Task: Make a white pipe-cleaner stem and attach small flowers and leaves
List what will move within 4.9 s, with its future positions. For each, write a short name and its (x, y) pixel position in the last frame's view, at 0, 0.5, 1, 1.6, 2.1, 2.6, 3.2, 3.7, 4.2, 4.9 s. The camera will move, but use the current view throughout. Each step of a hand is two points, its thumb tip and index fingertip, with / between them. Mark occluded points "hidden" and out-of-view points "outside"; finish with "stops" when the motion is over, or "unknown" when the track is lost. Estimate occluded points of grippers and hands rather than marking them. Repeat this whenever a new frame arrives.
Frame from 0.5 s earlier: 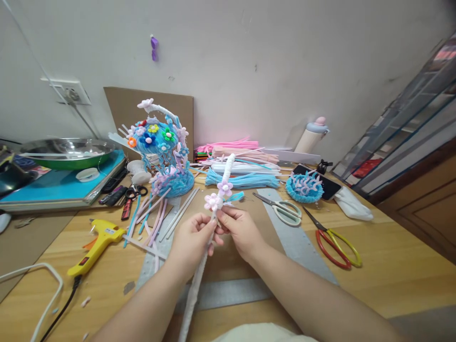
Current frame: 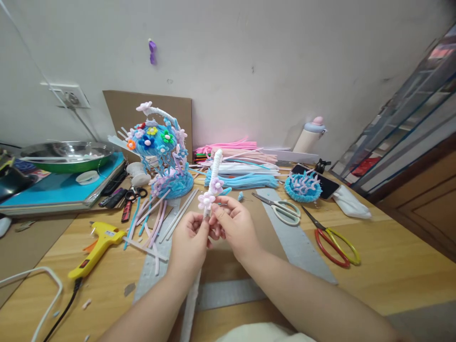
white pipe-cleaner stem with flowers: (207, 219) (205, 217) (196, 215) (195, 207) (195, 207) (201, 211) (202, 217) (205, 218) (207, 219) (202, 216)
white pipe cleaner: hidden hidden hidden (245, 166) (250, 147) (241, 193) (251, 188) (247, 191) (254, 195) (250, 198)
left hand: (213, 217)/(211, 223) (214, 215)/(211, 223) (204, 210)/(198, 215) (202, 207)/(194, 214) (203, 206)/(196, 214) (205, 212)/(206, 213) (208, 217)/(205, 219) (214, 217)/(211, 218) (214, 218)/(210, 220) (208, 211)/(208, 218)
right hand: (212, 203)/(212, 202) (204, 202)/(206, 204) (236, 183)/(233, 188) (235, 169)/(233, 167) (237, 143)/(232, 142) (236, 195)/(227, 200) (215, 210)/(216, 213) (218, 210)/(216, 215) (214, 214)/(217, 217) (214, 212)/(215, 215)

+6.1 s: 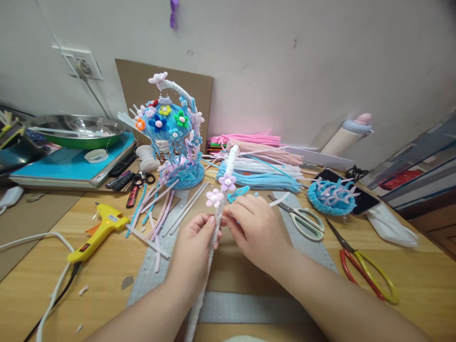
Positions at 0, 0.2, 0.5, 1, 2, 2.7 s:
white pipe-cleaner stem with flowers: (217, 219) (217, 220) (213, 218) (216, 217) (260, 218) (252, 232)
white pipe cleaner: (271, 204) (272, 203) (275, 209) (250, 216) hidden (277, 279)
left hand: (220, 216)/(222, 223) (223, 217)/(223, 225) (221, 216)/(219, 224) (223, 217)/(219, 227) (255, 238)/(253, 247) (252, 242)/(250, 253)
right hand: (228, 216)/(227, 221) (227, 214)/(227, 220) (228, 216)/(227, 220) (234, 216)/(232, 219) (271, 291)/(264, 293) (298, 293)/(289, 298)

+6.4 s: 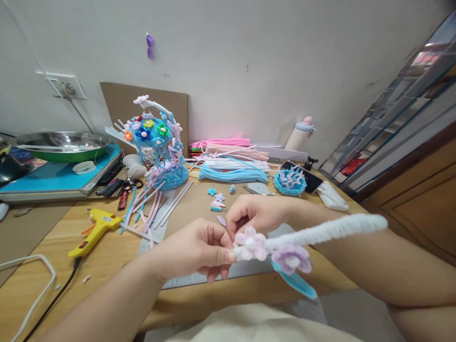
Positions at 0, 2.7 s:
white pipe-cleaner stem with flowers: (234, 253) (194, 193)
left hand: (241, 257)/(232, 264) (198, 195)/(203, 195)
right hand: (235, 239)/(236, 242) (223, 176)/(223, 177)

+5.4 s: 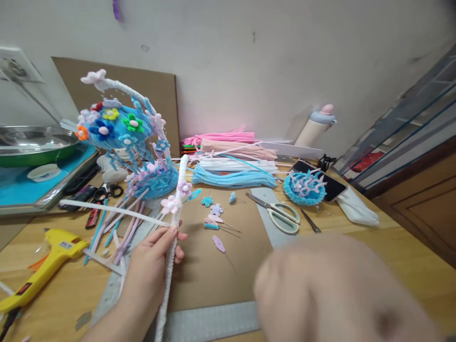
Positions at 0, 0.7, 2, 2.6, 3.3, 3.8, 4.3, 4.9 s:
white pipe-cleaner stem with flowers: (175, 226) (175, 228) (176, 228) (177, 229) (176, 229) (176, 229) (177, 230) (184, 234)
white pipe cleaner: (118, 210) (130, 211) stops
small pink pipe-cleaner leaf on wire: (214, 219) (214, 219) (214, 219) (215, 221) (213, 224) (219, 217) (186, 221) (177, 222)
left hand: (181, 228)/(181, 226) (180, 227)/(185, 228) (181, 227)/(186, 227) (181, 227)/(185, 228) (181, 227)/(186, 228) (182, 228)/(185, 229) (184, 229)/(187, 235) (188, 233)/(192, 237)
right hand: outside/(298, 330) (215, 222)/(217, 223) (219, 226)/(219, 230) (225, 221)/(224, 223) (225, 228)/(227, 228) (230, 223)/(231, 226) (190, 241)/(193, 245) (183, 235)/(192, 236)

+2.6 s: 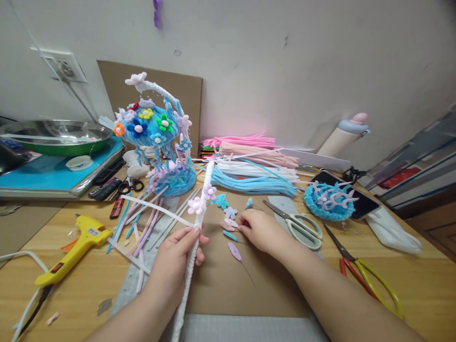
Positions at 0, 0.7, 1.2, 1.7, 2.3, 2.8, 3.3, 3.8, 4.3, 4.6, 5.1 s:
white pipe-cleaner stem with flowers: (197, 228) (197, 228) (197, 228) (198, 229) (204, 234) (203, 235) (201, 232) (200, 226) (208, 220) (216, 230) (216, 235)
white pipe cleaner: (157, 207) (157, 207) (157, 207) (156, 207) (158, 208) (160, 209) (161, 210) (154, 205) (143, 196) (152, 209) (161, 209)
small pink pipe-cleaner leaf on wire: (232, 224) (230, 227) (236, 221) (207, 222) (199, 221) (201, 223) (204, 230) (222, 215) (226, 201) (235, 200) (230, 207)
left hand: (202, 227)/(205, 229) (203, 227)/(205, 228) (203, 228)/(204, 229) (205, 229)/(207, 236) (209, 234)/(211, 238) (209, 232)/(214, 237) (208, 232)/(212, 236) (207, 227)/(209, 229) (214, 216)/(217, 210) (220, 225)/(223, 220) (223, 231)/(224, 223)
right hand: (242, 226)/(241, 228) (243, 233)/(244, 233) (249, 228)/(249, 231) (212, 243)/(213, 247) (206, 235)/(212, 237) (203, 239)/(212, 239) (209, 246)/(208, 241) (212, 235)/(214, 226) (217, 219)/(218, 221) (230, 219)/(228, 218) (227, 228)/(223, 223)

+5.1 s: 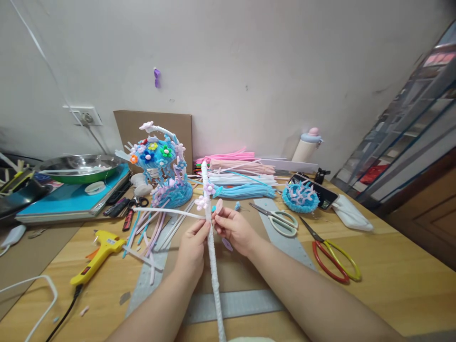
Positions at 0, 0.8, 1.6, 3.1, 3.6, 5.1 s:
small pink pipe-cleaner leaf on wire: (219, 206) (218, 208) (214, 208) (215, 207) (218, 209) (215, 223)
right hand: (215, 217)/(214, 217) (213, 219)/(214, 219) (211, 219)/(209, 219) (211, 218)/(210, 220) (215, 221)/(213, 222) (207, 226)/(208, 227)

